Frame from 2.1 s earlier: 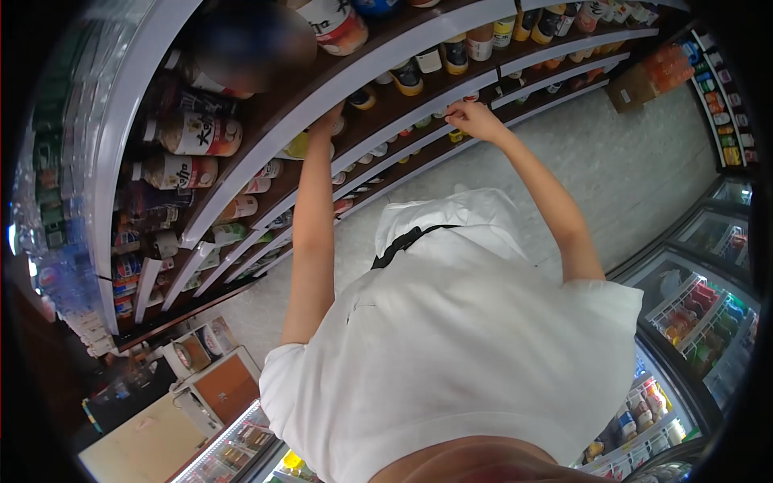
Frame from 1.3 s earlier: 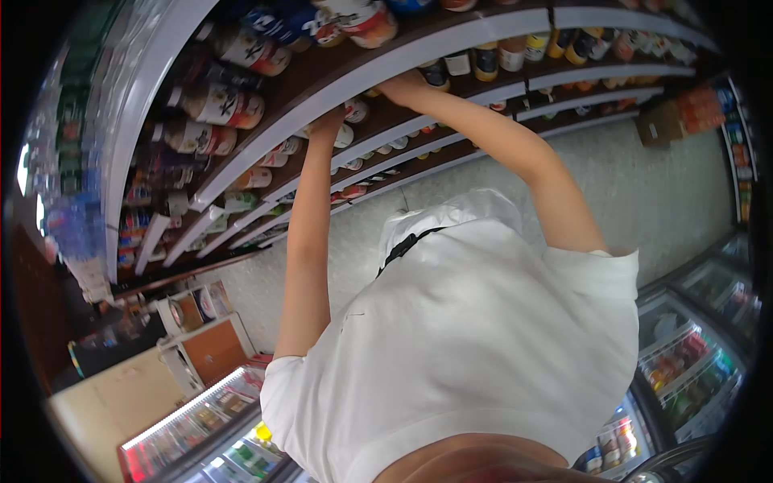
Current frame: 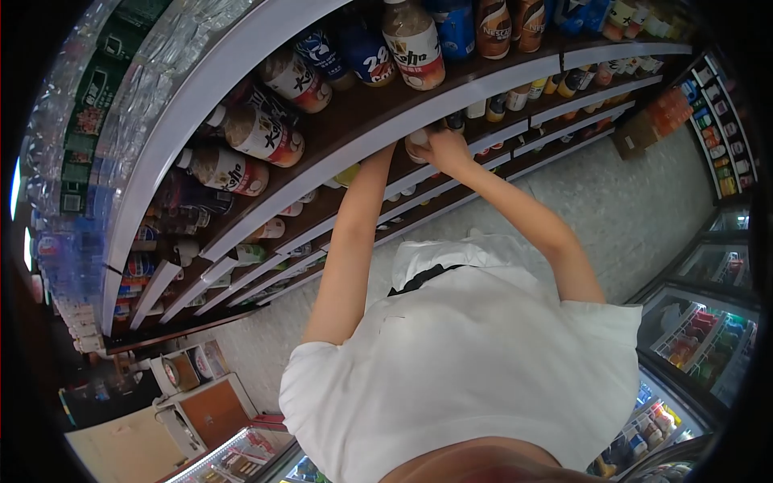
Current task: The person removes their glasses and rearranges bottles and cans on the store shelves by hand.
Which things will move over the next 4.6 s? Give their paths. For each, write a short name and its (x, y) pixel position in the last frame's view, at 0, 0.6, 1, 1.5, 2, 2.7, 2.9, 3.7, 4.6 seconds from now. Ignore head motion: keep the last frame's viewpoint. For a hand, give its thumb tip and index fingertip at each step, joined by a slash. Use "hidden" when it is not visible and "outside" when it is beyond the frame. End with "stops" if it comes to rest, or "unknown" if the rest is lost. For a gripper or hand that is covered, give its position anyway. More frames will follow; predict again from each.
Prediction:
peach drink bottle with white label: (372, 166) (349, 178) (383, 157) stops
yellow and black labeled bottle: (418, 145) (392, 157) hidden hidden hidden hidden hidden hidden hidden
yellow and black labeled bottle: (454, 122) (454, 122) (456, 125) (429, 143) (409, 149) stops
purple and white labeled bottle: hidden hidden hidden hidden hidden hidden hidden (436, 136) (466, 115)
left hand: (406, 108)/(396, 97) (378, 145)/(370, 137) (458, 108)/(447, 98) (439, 125)/(416, 113) (415, 141)/(386, 126) (457, 118)/(448, 107) (474, 94)/(467, 84) (434, 125)/(417, 114) (476, 107)/(462, 91)
right hand: (413, 148)/(419, 127) (382, 145)/(384, 135) (476, 124)/(480, 116) (468, 115)/(482, 103) (431, 124)/(440, 117) (479, 145)/(480, 143) (503, 147)/(502, 143) (478, 105)/(495, 94) (507, 151)/(503, 147)

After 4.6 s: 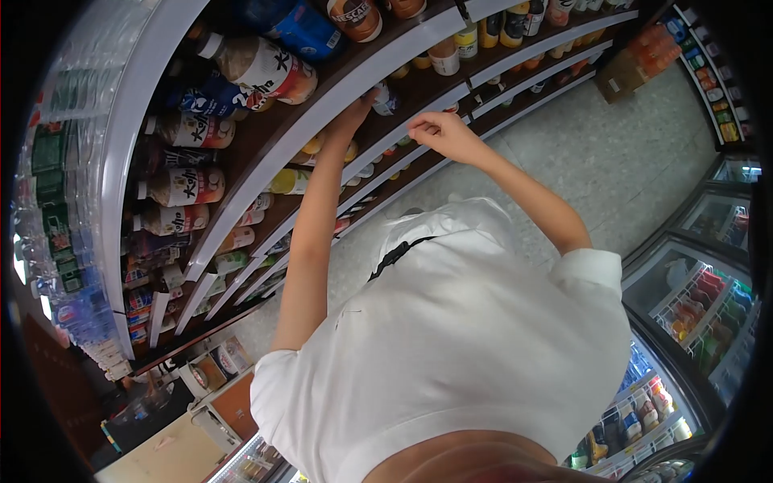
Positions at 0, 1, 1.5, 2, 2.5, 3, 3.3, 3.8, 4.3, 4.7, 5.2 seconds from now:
peach drink bottle with white label: (444, 57) (444, 57) (444, 57) (444, 57) (442, 62) (407, 68) (410, 62) (418, 59) hidden hidden hidden
yellow and white labeled bottle: (466, 42) (466, 42) (466, 42) (466, 42) (466, 42) (466, 42) (466, 42) (466, 42) (466, 42) (467, 43) (454, 67)
yellow and black labeled bottle: (489, 30) (489, 30) (489, 30) (489, 30) (489, 30) (489, 30) (489, 30) (489, 30) (489, 30) (493, 34) (469, 48)
left hand: (381, 91)/(365, 76) (368, 186)/(360, 176) (388, 154)/(386, 145) (423, 43)/(416, 36) (419, 63)/(406, 57) (409, 85)/(387, 87) (422, 74)/(391, 68) (421, 63)/(410, 59) (461, 41)/(439, 31) (469, 31)/(450, 16) (469, 71)/(443, 61)
right hand: (414, 135)/(412, 130) outside (415, 127)/(410, 121) (485, 70)/(481, 61) (437, 52)/(429, 31) (404, 49)/(393, 40) (427, 33)/(414, 24) (491, 28)/(493, 23) (468, 58)/(464, 38) (497, 36)/(492, 28) (448, 21)/(441, 9)

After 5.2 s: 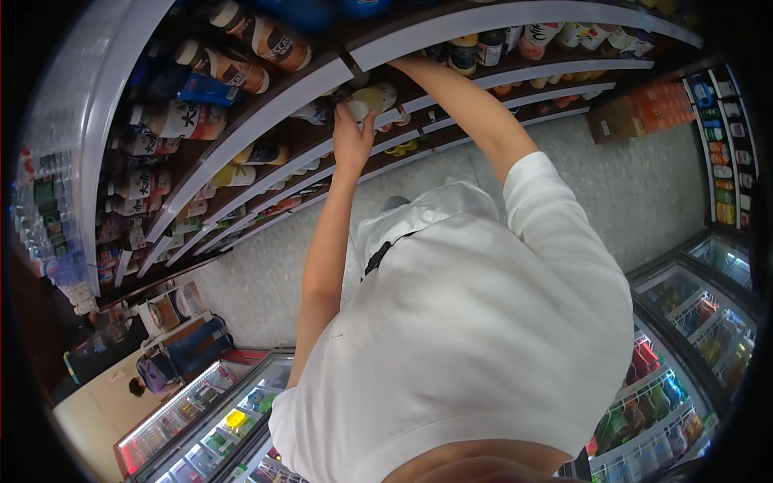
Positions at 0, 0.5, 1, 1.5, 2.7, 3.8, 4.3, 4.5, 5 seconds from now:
yellow and white labeled bottle: (370, 101) (372, 89) (382, 69) hidden hidden hidden hidden hidden hidden
yellow and black labeled bottle: (405, 75) (378, 88) (353, 102) stops
yellow and black labeled bottle: (463, 54) (463, 54) (463, 54) (463, 54) (463, 54) (472, 115) (489, 90) (478, 90) (448, 70)
left hand: (375, 112)/(352, 98) (373, 89)/(349, 79) (372, 60)/(363, 46) (364, 121)/(361, 112) (347, 196)/(343, 186) (425, 74)/(411, 68) (406, 45)/(399, 35) (396, 42)/(390, 32) (404, 52)/(400, 41)
right hand: (374, 51)/(371, 37) (393, 67)/(401, 50) (394, 71)/(405, 54) (394, 100)/(401, 90) (423, 32)/(430, 23) (474, 102)/(475, 84) (493, 89)/(494, 70) (484, 84)/(488, 65) (449, 62)/(457, 45)

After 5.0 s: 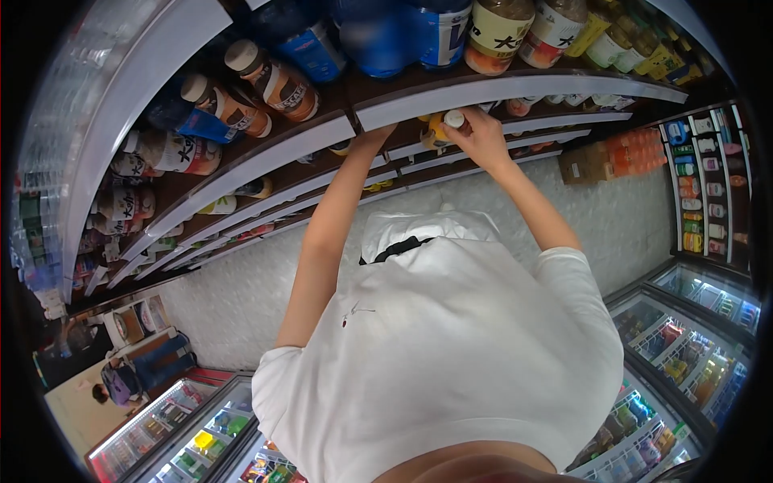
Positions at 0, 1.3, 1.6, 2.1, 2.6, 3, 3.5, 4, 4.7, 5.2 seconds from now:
yellow and black labeled bottle: (441, 129) (420, 121) (449, 119) (456, 116) (429, 110) (406, 121) stops
orange tea bottle with white label: hidden hidden (361, 138) (369, 132) (379, 135) (361, 139) (358, 137) (371, 135) stops
dark bottle with white label: (480, 109) (480, 109) (480, 109) (480, 109) (480, 109) (480, 109) (479, 108) (444, 119) (449, 119) (457, 111)
left hand: (399, 103)/(397, 92) (371, 124)/(363, 116) (410, 112)/(403, 98) (428, 96)/(428, 88) (387, 103)/(383, 92) (416, 109)/(406, 99) (404, 110)/(398, 96) (456, 120)/(436, 99) (451, 118)/(434, 99) (461, 97)/(448, 77)
right hand: (445, 126)/(455, 108) (406, 99)/(411, 88) (465, 115)/(475, 104) (449, 113)/(467, 92) (427, 118)/(438, 98) (409, 132)/(417, 112) (481, 90)/(491, 77) (449, 96)/(456, 81) (459, 87)/(462, 76) (513, 112)/(520, 96)

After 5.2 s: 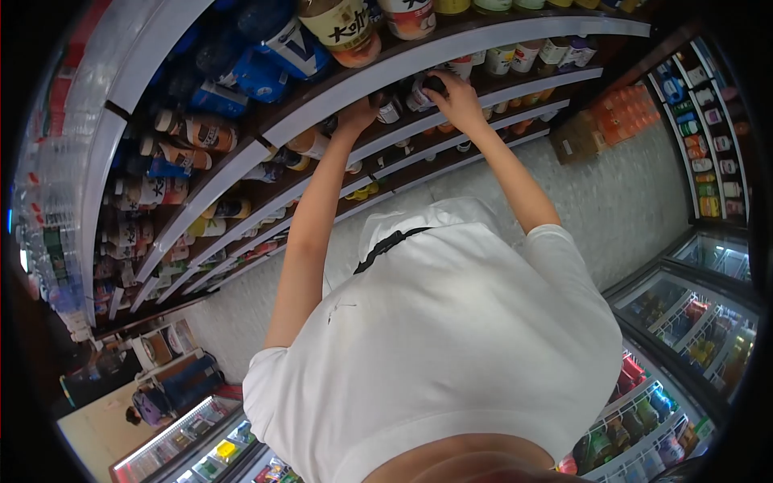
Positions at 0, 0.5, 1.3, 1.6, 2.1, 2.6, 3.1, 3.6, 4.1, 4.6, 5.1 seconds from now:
dark bottle with white label: (385, 107) hidden hidden hidden (373, 117) hidden hidden hidden hidden hidden hidden
dark bottle with purple label: (423, 92) (402, 100) (373, 112) (364, 117) stops
pink and white labeled bottle: (459, 68) (459, 68) (459, 68) (459, 68) (459, 68) (465, 82) (435, 85) (433, 85) (432, 85) (432, 85) hidden
left hand: (382, 93)/(367, 77) (391, 81)/(386, 79) (351, 131)/(349, 121) (388, 122)/(384, 112) (440, 71)/(435, 68) (406, 95)/(394, 84) (402, 99)/(388, 83) (414, 116)/(403, 94) (412, 151)/(411, 127) (399, 156)/(392, 134) (395, 156)/(388, 132)
right hand: (426, 92)/(431, 75) (397, 109)/(398, 90) (425, 110)/(431, 97) (469, 92)/(479, 82) (455, 75)/(464, 63) (462, 75)/(469, 60) (429, 72)/(431, 64) (379, 93)/(369, 87) outside outside (299, 138)/(311, 99)

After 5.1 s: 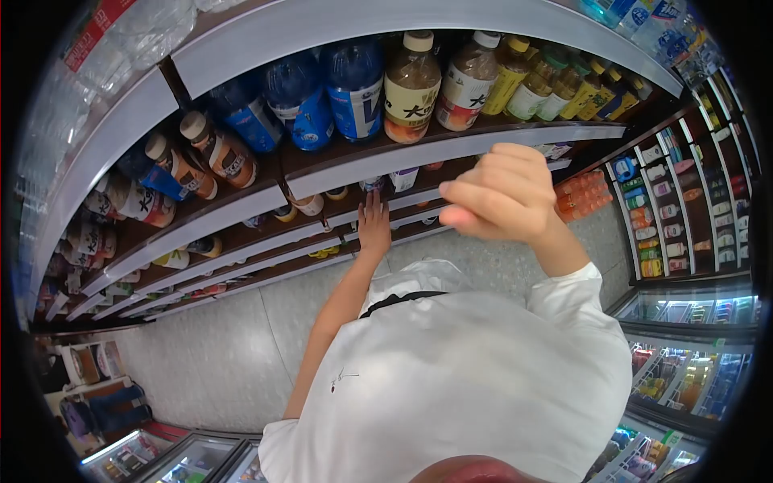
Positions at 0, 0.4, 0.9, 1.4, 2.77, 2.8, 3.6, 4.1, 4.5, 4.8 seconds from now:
white-capped drink bottle: hidden hidden hidden hidden (482, 170) (482, 170) (488, 171) (503, 159) hidden hidden
left hand: (385, 226)/(384, 201) (387, 244)/(384, 216) (466, 196)/(468, 175) (490, 149)/(488, 140) (487, 182)/(484, 157) (487, 183)/(485, 158) (489, 183)/(490, 161) (508, 158)/(497, 146) (489, 144)/(487, 134) (490, 141)/(485, 134)
right hand: (445, 226)/(457, 193) (471, 179)/(482, 181) (512, 166)/(515, 156) (512, 148)/(513, 138) (491, 138)/(488, 133) (489, 139)/(487, 133) (475, 141)/(468, 143) (522, 164)/(518, 163) (519, 191)/(516, 190) (514, 201)/(512, 199)

